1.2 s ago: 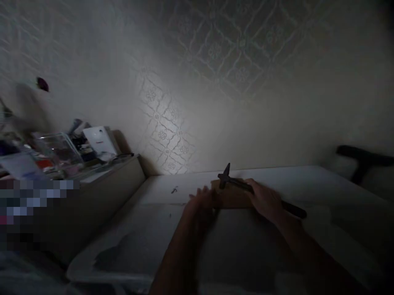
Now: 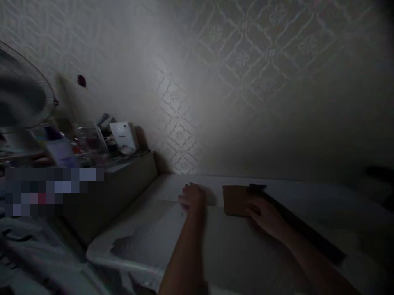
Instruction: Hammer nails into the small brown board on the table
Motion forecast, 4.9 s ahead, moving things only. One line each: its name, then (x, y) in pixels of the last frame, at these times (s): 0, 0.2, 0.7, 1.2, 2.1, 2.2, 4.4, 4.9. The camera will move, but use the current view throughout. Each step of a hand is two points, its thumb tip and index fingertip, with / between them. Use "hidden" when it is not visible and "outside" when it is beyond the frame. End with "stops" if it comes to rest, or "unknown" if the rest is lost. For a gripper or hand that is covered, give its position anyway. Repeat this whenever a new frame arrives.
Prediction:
small metal nail: hidden hidden hidden hidden (205, 178) (213, 179) hidden (233, 196)
left hand: (196, 190)/(194, 187) (192, 192)/(192, 190) (189, 192)/(190, 190) (189, 190)/(191, 188) (202, 185)/(206, 179) (209, 185)/(213, 180) (232, 198)/(235, 194) (232, 197)/(237, 196)

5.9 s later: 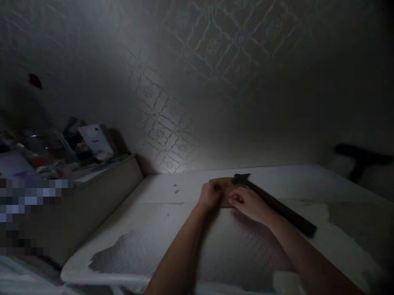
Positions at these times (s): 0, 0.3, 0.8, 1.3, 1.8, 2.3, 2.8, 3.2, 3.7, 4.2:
dark long-handled hammer: (272, 201) (272, 201) (272, 201) (272, 200) (271, 191) (260, 189) stops
right hand: (231, 199)/(229, 201) (231, 199)/(229, 201) (240, 191)/(238, 189) (254, 190)/(256, 190) (254, 184)/(252, 179) (246, 188)/(240, 182) stops

